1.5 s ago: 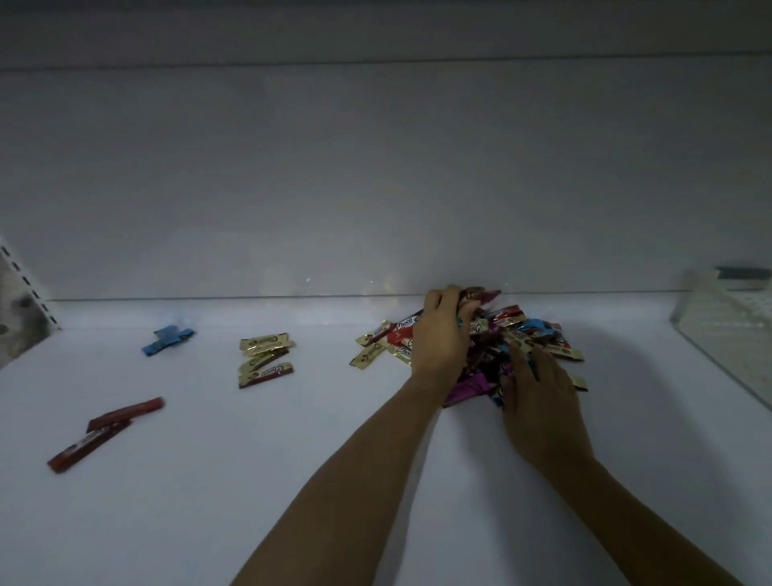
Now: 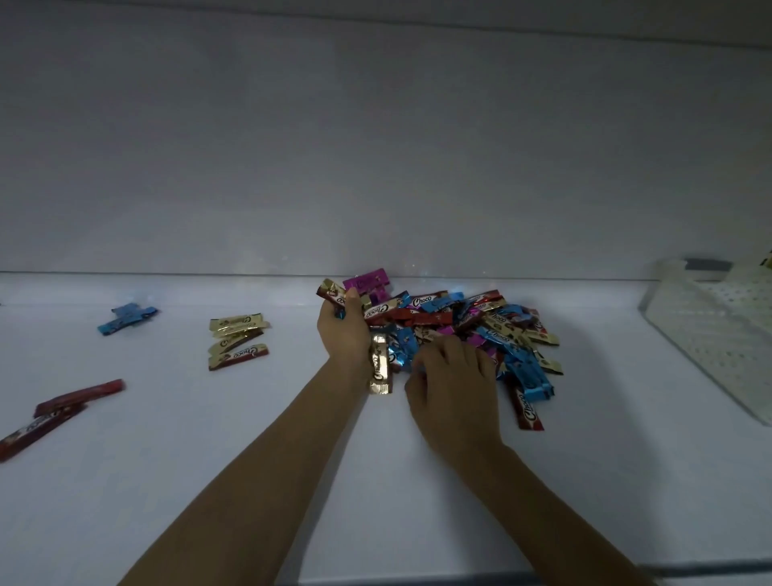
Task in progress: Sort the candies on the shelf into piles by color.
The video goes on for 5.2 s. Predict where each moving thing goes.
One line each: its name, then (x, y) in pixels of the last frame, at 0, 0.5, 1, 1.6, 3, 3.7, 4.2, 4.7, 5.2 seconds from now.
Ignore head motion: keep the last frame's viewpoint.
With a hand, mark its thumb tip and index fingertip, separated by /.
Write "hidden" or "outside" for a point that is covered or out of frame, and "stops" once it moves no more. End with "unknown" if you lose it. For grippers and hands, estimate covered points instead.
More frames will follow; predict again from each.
handful of mixed candies: (356, 296) (346, 304) (362, 305) (380, 312) (350, 318) (316, 319) (352, 311) (347, 329) (340, 310)
blue Choco candy: hidden hidden hidden hidden hidden (345, 351) (347, 329) (364, 322) (354, 326)
magenta candy: hidden (357, 282) (373, 290) hidden hidden hidden hidden hidden hidden
left hand: (351, 291)/(360, 294) (346, 300)/(353, 299) (364, 314)/(376, 308) (377, 302)/(403, 316) (341, 315)/(360, 313) (302, 308)/(325, 308) (351, 322)/(364, 333) (339, 309)/(377, 316) (346, 295)/(357, 311)
right hand: (416, 371)/(420, 372) (409, 332)/(424, 314) (339, 313)/(387, 279) (379, 299)/(385, 311) (345, 308)/(363, 290) (343, 352)/(351, 358) (356, 334)/(351, 336) (374, 327)/(372, 327) (352, 330)/(354, 340)

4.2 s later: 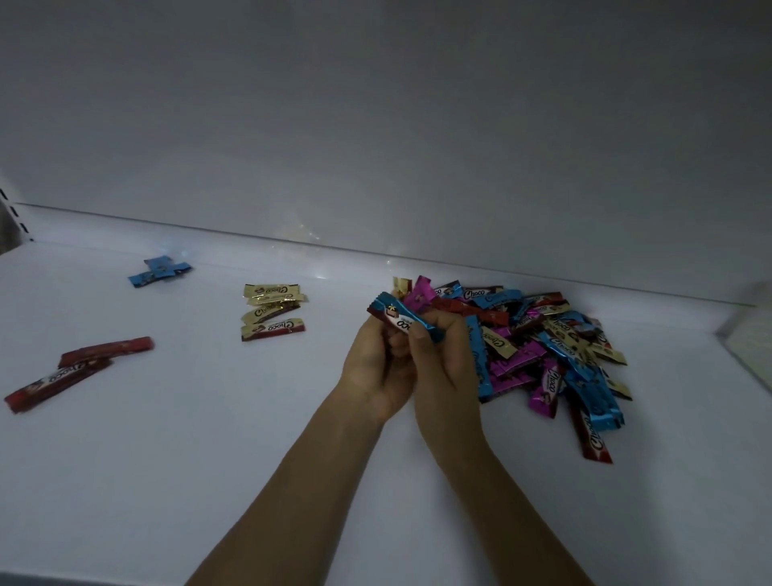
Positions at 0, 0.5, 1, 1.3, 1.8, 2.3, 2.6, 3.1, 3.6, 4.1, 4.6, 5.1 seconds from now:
handful of mixed candies: (408, 297) (395, 316) (391, 294) (308, 299) (9, 356) outside outside outside outside outside (46, 365) (64, 368)
blue Choco candy: (403, 318) (421, 311) (410, 315) (331, 317) (181, 331) (147, 275) (149, 281) (144, 286) stops
magenta candy: hidden hidden hidden hidden (48, 364) (13, 356) (26, 363) (21, 353) (109, 353) (38, 330) (110, 408) (128, 419)
magenta Choco candy: hidden hidden hidden hidden hidden hidden hidden hidden (1, 351) (5, 357) (115, 358) (122, 368)
left hand: (404, 309)/(418, 324) (389, 292)/(429, 306) (402, 278)/(408, 297) (310, 280)/(326, 286) (16, 330)/(22, 328) outside (2, 335)/(4, 338) outside outside outside (61, 352)/(75, 342) (77, 354)/(88, 341)
right hand: (412, 325)/(408, 327) (432, 319)/(429, 319) (406, 320)/(409, 331) (334, 327)/(326, 339) (205, 347)/(182, 351) (177, 267)/(174, 279) (171, 266)/(189, 273) (37, 370)/(33, 370) (141, 348)/(122, 362) (71, 306)/(75, 327) (113, 371)/(89, 357) (125, 378)/(75, 371)

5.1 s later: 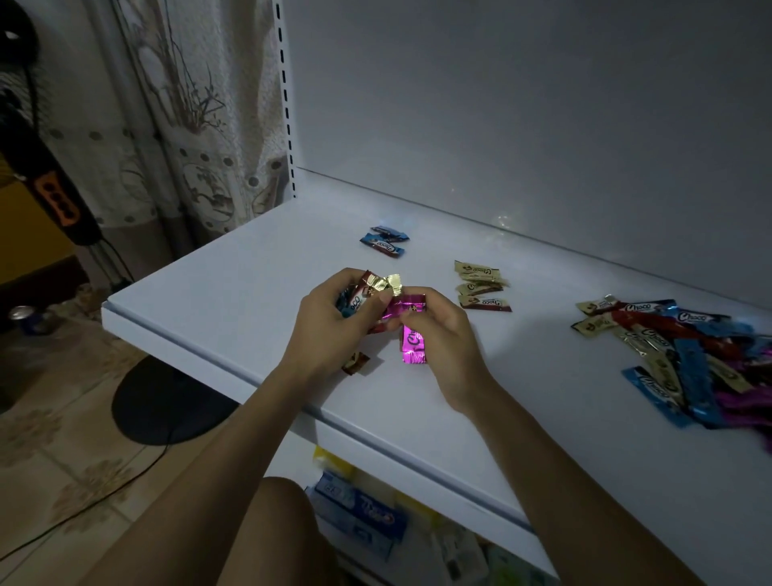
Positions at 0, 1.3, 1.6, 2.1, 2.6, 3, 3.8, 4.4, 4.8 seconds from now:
handful of mixed candies: (372, 295) (465, 330) (464, 324) (436, 308) (444, 315) (451, 327) (435, 327) (428, 336) (429, 336)
magenta candy: (414, 343) (504, 392) (492, 393) stops
magenta Choco candy: (407, 304) (550, 372) (514, 382) (533, 402) stops
gold candy: hidden (499, 334) (503, 328) (487, 277) hidden hidden hidden hidden hidden
gold Choco candy: hidden hidden hidden hidden (455, 302) (473, 310) (485, 283) hidden hidden
gold Choco candy: hidden hidden hidden hidden hidden (472, 343) (454, 327) (511, 287) (490, 278)
left hand: (386, 287)/(384, 279) (485, 315)/(486, 313) (485, 312)/(495, 294) (453, 288)/(450, 260) (467, 304)/(458, 292) (473, 306)/(483, 294) (433, 275)/(453, 303) (428, 276)/(451, 296) (425, 275)/(451, 299)
right hand: (404, 313)/(385, 299) (533, 357)/(525, 351) (519, 356)/(510, 341) (515, 289)/(504, 289) (521, 260)/(499, 277) (497, 295)/(491, 304) (503, 276)/(495, 286) (539, 281)/(526, 277) (505, 260)/(500, 272)

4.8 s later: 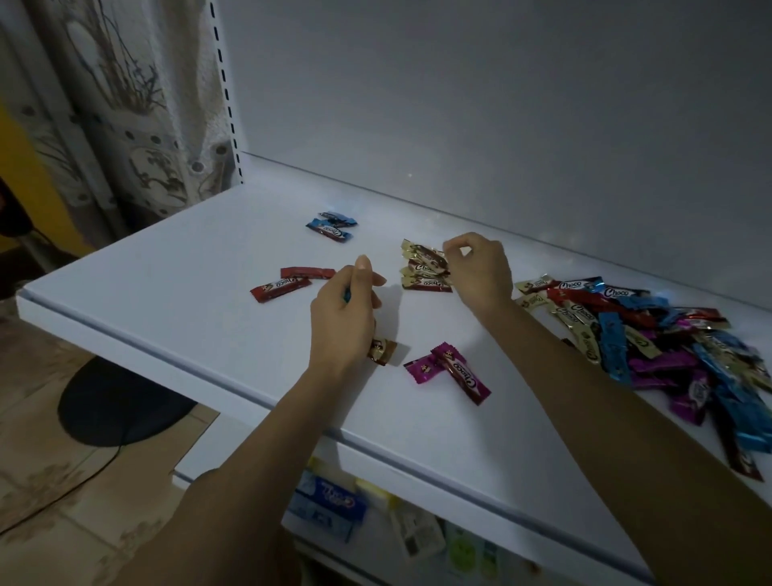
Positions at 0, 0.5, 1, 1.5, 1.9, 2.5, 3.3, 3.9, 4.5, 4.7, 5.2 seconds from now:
handful of mixed candies: (362, 314) (332, 296) hidden hidden hidden hidden hidden hidden hidden hidden hidden
gold candy: (381, 352) (365, 326) (435, 261) (420, 253) hidden hidden hidden hidden hidden hidden hidden
blue candy: (347, 294) (323, 289) (371, 291) (385, 287) (354, 245) (322, 234) stops
bunch of mixed candies: hidden hidden hidden hidden hidden hidden hidden hidden (635, 361) (625, 352) (596, 351)
left hand: (356, 254)/(384, 278) (338, 237)/(361, 260) (382, 279)/(360, 255) (376, 278)/(376, 273) (331, 296)/(311, 247) (326, 295)/(305, 254) (575, 375)/(552, 323) (661, 405)/(649, 329) (644, 369)/(637, 350) (632, 352)/(637, 352) (587, 313)/(593, 333)
right hand: (445, 241)/(441, 253) (373, 315)/(365, 312) (448, 260)/(442, 261) (391, 288)/(389, 285) (367, 244)/(369, 249) (336, 241)/(325, 228) (585, 351)/(570, 341) (693, 355)/(666, 342) (679, 360)/(665, 342) (669, 364)/(654, 347) (641, 351)/(620, 359)

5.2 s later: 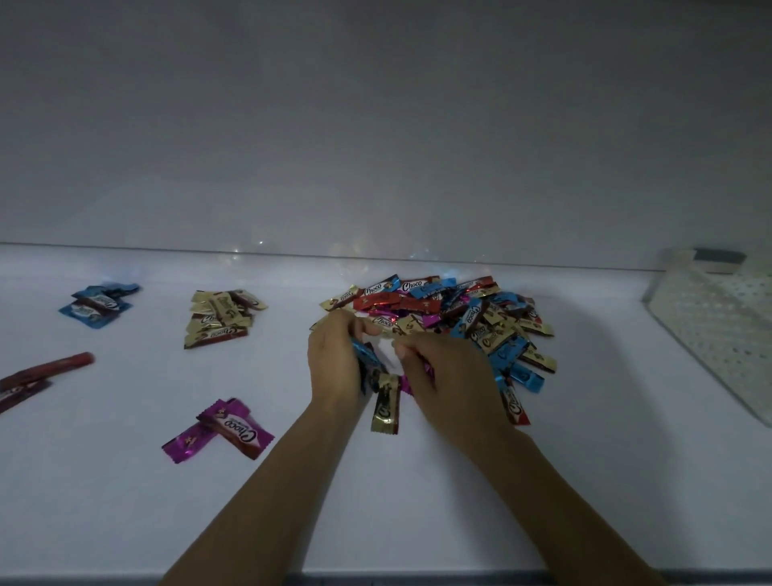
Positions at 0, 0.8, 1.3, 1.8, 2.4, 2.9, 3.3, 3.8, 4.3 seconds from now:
bunch of mixed candies: (372, 356) (393, 348) (410, 334) (416, 339) (377, 313) (366, 310) (364, 299) (196, 318) (49, 349)
gold candy: hidden hidden hidden (419, 402) (398, 377) (416, 337) (398, 317) (241, 286) (100, 284)
gold and brown Choco candy: hidden hidden hidden hidden (377, 301) (362, 297) (365, 288) (190, 295) (26, 326)
magenta candy: hidden hidden hidden (430, 329) (392, 306) (382, 297) (387, 279) (225, 323) (86, 332)
left hand: (358, 322)/(361, 340) (401, 335)/(375, 344) (428, 326)/(399, 311) (431, 345)/(414, 325) (389, 317)/(386, 304) (376, 305)/(375, 294) (377, 296)/(382, 287) (218, 313)/(230, 313) (49, 306)/(101, 325)
right hand: (401, 344)/(398, 355) (436, 357)/(430, 356) (431, 357)/(424, 344) (447, 361)/(437, 337) (406, 370)/(412, 358) (426, 359)/(432, 362) (415, 323)/(405, 335) (257, 296)/(246, 308) (112, 298)/(108, 310)

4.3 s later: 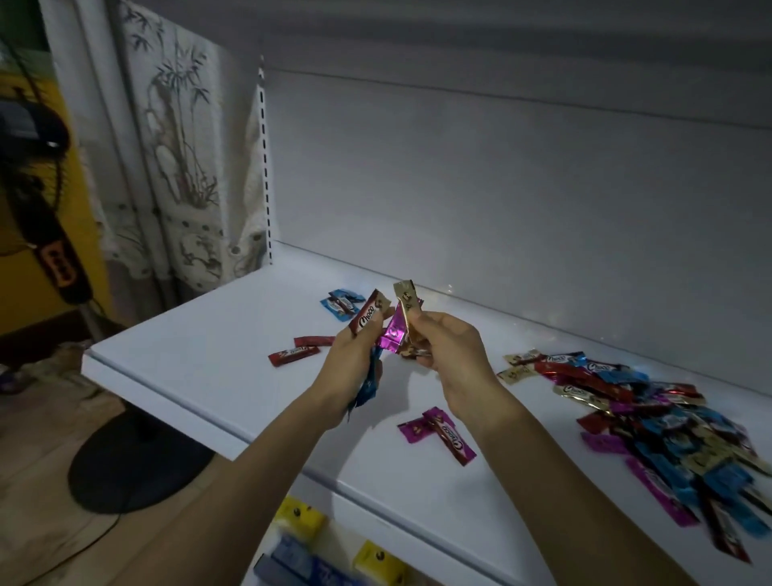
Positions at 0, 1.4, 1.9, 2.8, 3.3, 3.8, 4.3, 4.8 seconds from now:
bunch of mixed candies: (373, 332) (397, 343) (390, 348) (379, 356) (368, 357) (351, 353) (362, 366) (393, 382)
gold candy: (408, 300) (438, 339) hidden hidden hidden hidden hidden hidden
gold and brown Choco candy: (367, 314) (394, 335) (435, 310) hidden hidden hidden hidden hidden
magenta candy: (394, 329) (410, 334) (403, 331) (405, 334) (421, 351) (372, 339) (410, 335) (467, 334)
gold candy: hidden hidden hidden (379, 350) (366, 348) (386, 347) (406, 346) (424, 345)
left hand: (383, 306)/(402, 326) (400, 339)/(404, 341) (396, 337)/(402, 345) (406, 347)/(413, 348) (396, 332)/(402, 340) (351, 331)/(367, 346) (367, 331)/(370, 303) (409, 356)/(404, 329)
right hand: (410, 310)/(403, 317) (441, 308)/(438, 308) (449, 302)/(446, 302) (409, 338)/(407, 339) (411, 360)/(416, 350) (356, 340)/(357, 352) (385, 337)/(390, 351) (442, 343)/(444, 349)

